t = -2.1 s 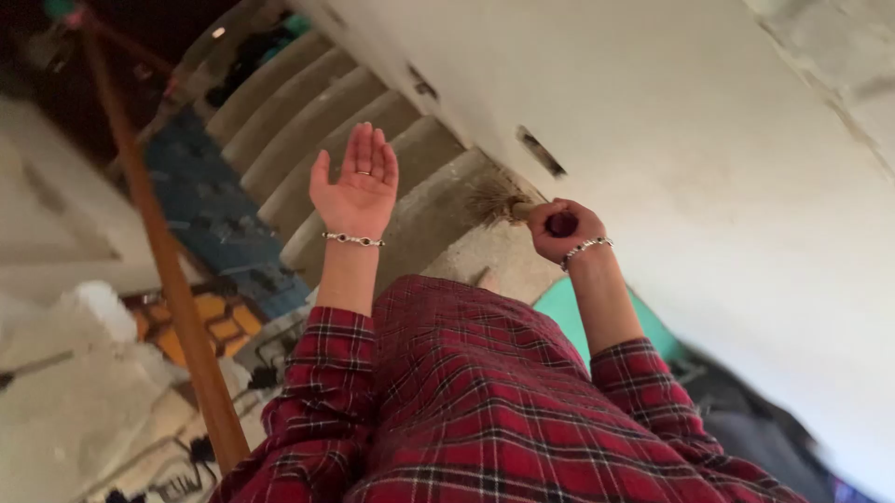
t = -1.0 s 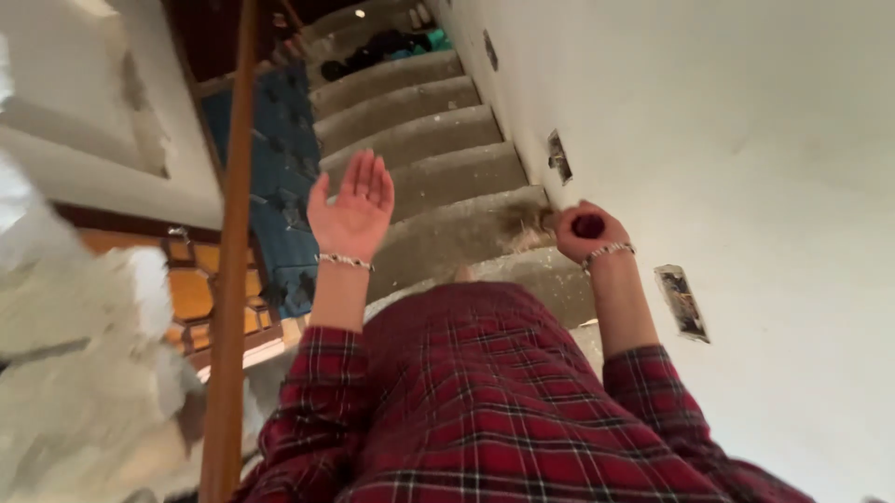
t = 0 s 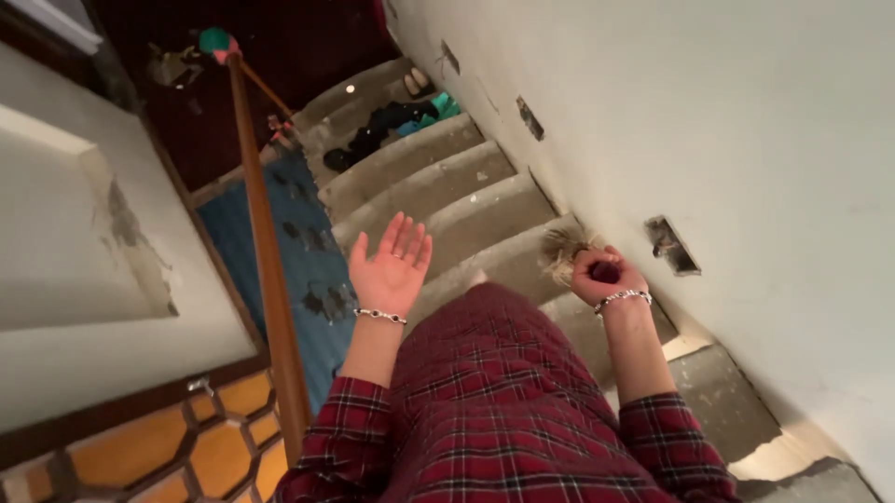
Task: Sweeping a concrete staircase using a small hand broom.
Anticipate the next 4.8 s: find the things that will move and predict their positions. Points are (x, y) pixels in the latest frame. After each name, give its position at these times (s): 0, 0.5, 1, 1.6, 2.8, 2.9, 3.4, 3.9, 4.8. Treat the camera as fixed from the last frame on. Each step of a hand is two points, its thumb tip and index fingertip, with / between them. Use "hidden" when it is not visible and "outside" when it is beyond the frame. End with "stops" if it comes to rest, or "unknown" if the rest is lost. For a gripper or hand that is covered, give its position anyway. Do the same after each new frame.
straw hand broom: (576, 260) (520, 178) (498, 141) (550, 125) (559, 214) (551, 221) (525, 247) (534, 230) (543, 271)
left hand: (362, 232)/(399, 217) (391, 125)/(415, 125) (412, 81)/(429, 86) (528, 126)/(525, 138) (501, 209)/(499, 212) (494, 224)/(488, 225) (483, 219)/(482, 218) (501, 195)/(499, 195) (503, 248)/(498, 244)
right hand: (610, 247)/(619, 254) (547, 173)/(552, 179) (518, 151)/(517, 154) (578, 153)/(574, 154) (487, 189)/(487, 190) (485, 199)/(478, 204) (484, 195)/(480, 194) (506, 174)/(506, 171) (510, 228)/(507, 228)

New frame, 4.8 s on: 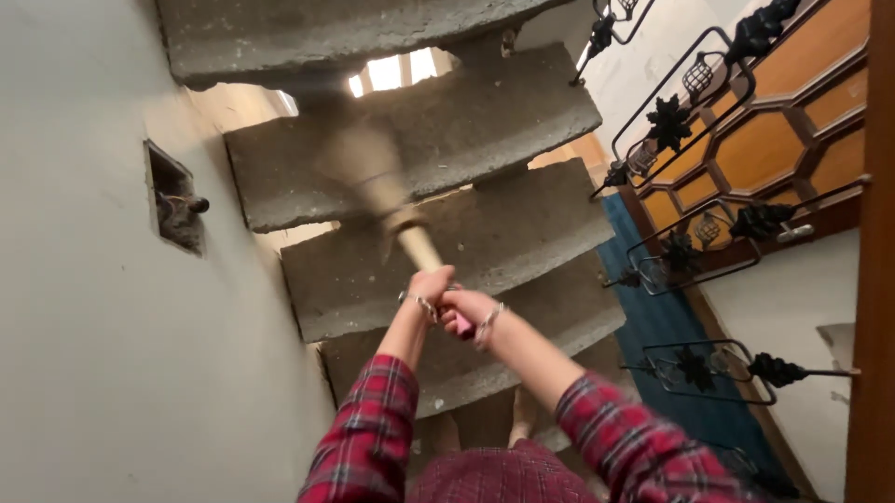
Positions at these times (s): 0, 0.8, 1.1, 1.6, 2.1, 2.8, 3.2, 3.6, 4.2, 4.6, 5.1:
straw hand broom: (401, 218) (492, 205) (541, 208) (568, 173) (559, 164) (545, 220) (350, 254) (353, 257) (394, 275) (382, 276) (338, 251)
left hand: (451, 271)/(454, 282) (531, 293)/(526, 286) (565, 275)/(563, 284) (574, 229)/(569, 238) (592, 229)/(588, 238) (543, 289)/(537, 290) (426, 280)/(430, 290) (421, 295)/(425, 306) (457, 321)/(460, 330) (440, 319)/(444, 329) (405, 319)/(396, 323)
right hand: (433, 299)/(437, 302) (507, 326)/(505, 309) (549, 294)/(547, 296) (555, 253)/(555, 255) (582, 249)/(583, 247) (511, 305)/(509, 310) (428, 317)/(432, 315) (418, 329)/(418, 330) (448, 354)/(454, 361) (428, 359)/(436, 361) (392, 372)/(388, 350)

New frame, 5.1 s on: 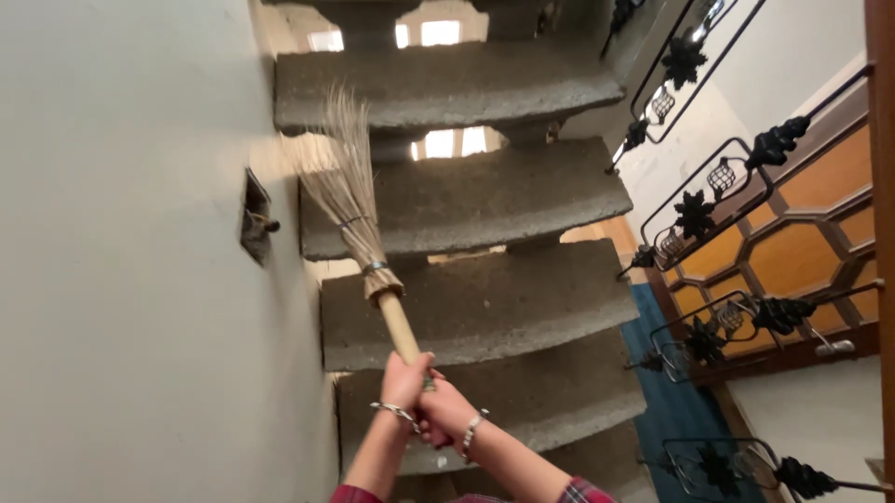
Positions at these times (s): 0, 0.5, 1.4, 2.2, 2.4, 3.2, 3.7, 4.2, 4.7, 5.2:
straw hand broom: (380, 281) (541, 288) (535, 372) (455, 374) (408, 402) (624, 355) (632, 353) (588, 362) (507, 375) (581, 439)
left hand: (428, 354)/(419, 356) (536, 354)/(531, 359) (516, 446)/(510, 452) (467, 456)/(463, 460) (467, 446)/(467, 455) (650, 417)/(646, 423) (646, 419)/(639, 427) (623, 444)/(618, 452) (514, 460)/(507, 463) outside
right hand: (410, 399)/(409, 379) (506, 370)/(505, 377) (473, 456)/(470, 466) (430, 488)/(426, 495) (470, 467)/(473, 478) (630, 437)/(628, 441) (625, 433)/(625, 434) (616, 463)/(615, 459) (478, 482)/(476, 486) outside

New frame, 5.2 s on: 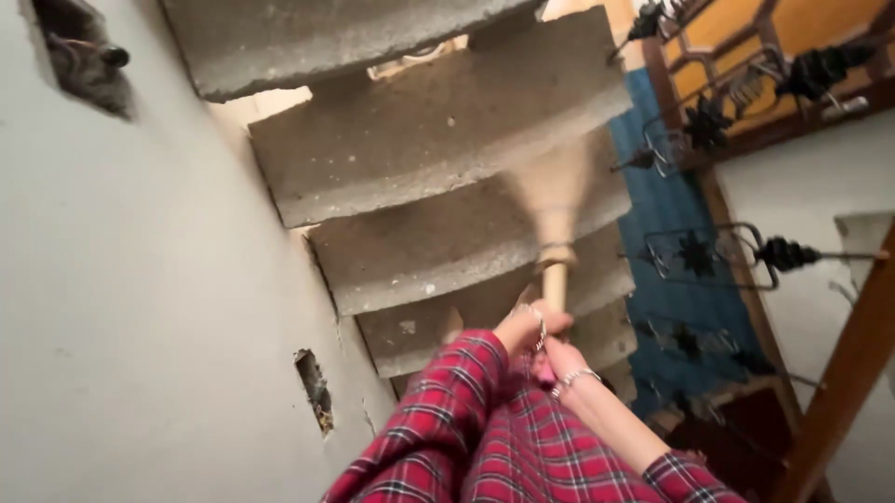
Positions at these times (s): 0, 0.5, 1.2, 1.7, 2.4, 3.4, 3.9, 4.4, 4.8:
straw hand broom: (557, 254) (373, 297) (536, 277) (444, 303) (436, 324) (579, 251) (570, 242) (639, 218) (605, 243)
left hand: (566, 311)/(555, 319) (438, 347)/(442, 355) (539, 346)/(529, 351) (469, 357)/(465, 367) (446, 404)/(440, 412) (572, 312)/(571, 327) (624, 275)/(625, 288) (678, 262)/(675, 271) (653, 282)/(655, 292)
right hand: (537, 332)/(532, 343) (430, 383)/(433, 390) (486, 356)/(486, 367) (437, 374)/(440, 376) (401, 430)/(418, 432) (539, 313)/(542, 321) (624, 296)/(631, 300) (677, 273)/(682, 274) (648, 311)/(656, 313)

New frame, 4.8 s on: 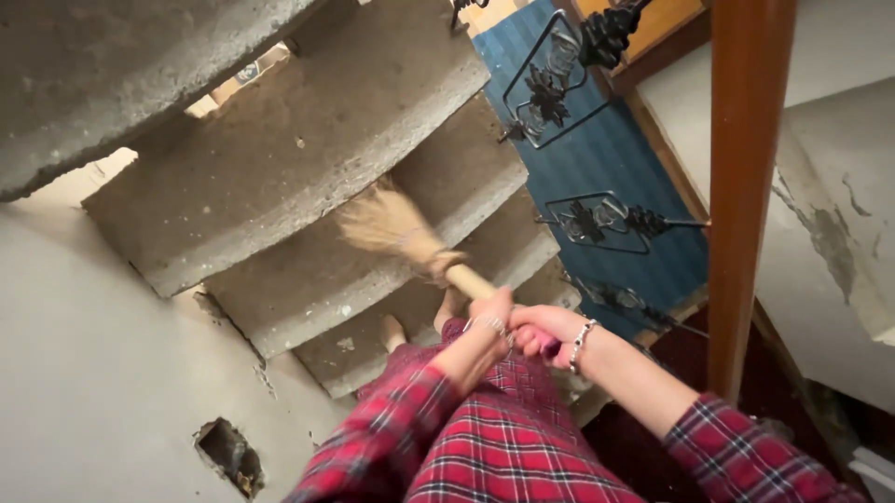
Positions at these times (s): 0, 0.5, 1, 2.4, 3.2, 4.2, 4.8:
straw hand broom: (443, 264) (332, 334) (443, 321) (380, 328) (501, 346) (565, 479) outside
left hand: (501, 293)/(506, 301) (376, 374)/(376, 393) (448, 355)/(444, 368) (449, 321)/(463, 332) (489, 380)/(468, 395) (536, 482)/(515, 476) (477, 470)/(473, 470)
right hand: (496, 329)/(501, 331) (336, 422)/(339, 427) (405, 377)/(409, 384) (468, 357)/(476, 355) (473, 423)/(479, 437) outside (442, 500)/outside

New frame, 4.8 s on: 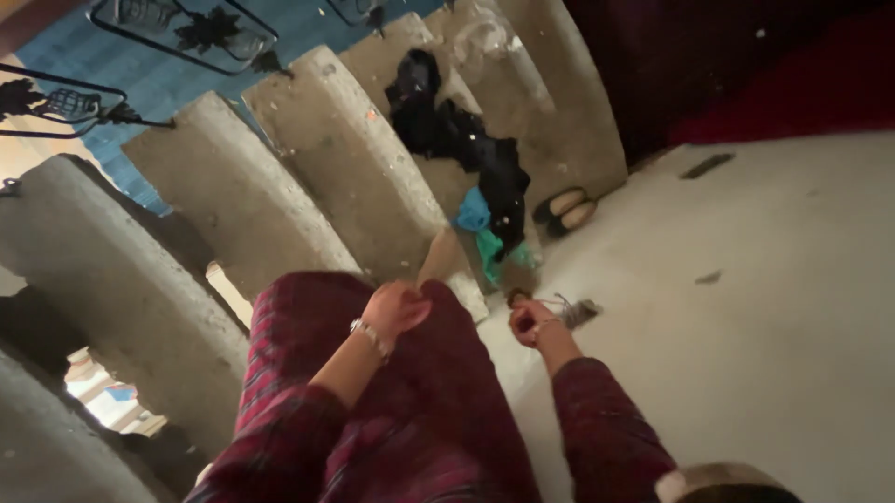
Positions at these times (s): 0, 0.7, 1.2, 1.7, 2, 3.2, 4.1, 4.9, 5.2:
straw hand broom: (519, 295) (478, 178) (496, 121) (432, 101) (461, 121) (436, 83) (352, 35) (388, 19) outside
black cloth: (464, 140) (408, 46) (384, 43) outside outside (264, 31) stops
green plastic bag: (496, 256) (374, 84) (356, 84) (321, 50) (299, 30) outside outside hidden hidden
blue cloth: (473, 211) (384, 1) outside outside outside outside hidden hidden hidden
left hand: (409, 283)/(416, 285) (402, 275)/(404, 275) (384, 240)/(388, 240) (338, 203)/(344, 204) (337, 182)/(340, 183) (307, 153)/(313, 155) (376, 71)/(395, 80) (392, 15)/(404, 18) outside/(389, 18)
right hand: (513, 296)/(522, 301) (498, 260)/(510, 264) (509, 199)/(521, 194) (487, 152)/(484, 131) (506, 183)/(514, 176) (458, 168)/(469, 163) (384, 46)/(402, 58) outside outside

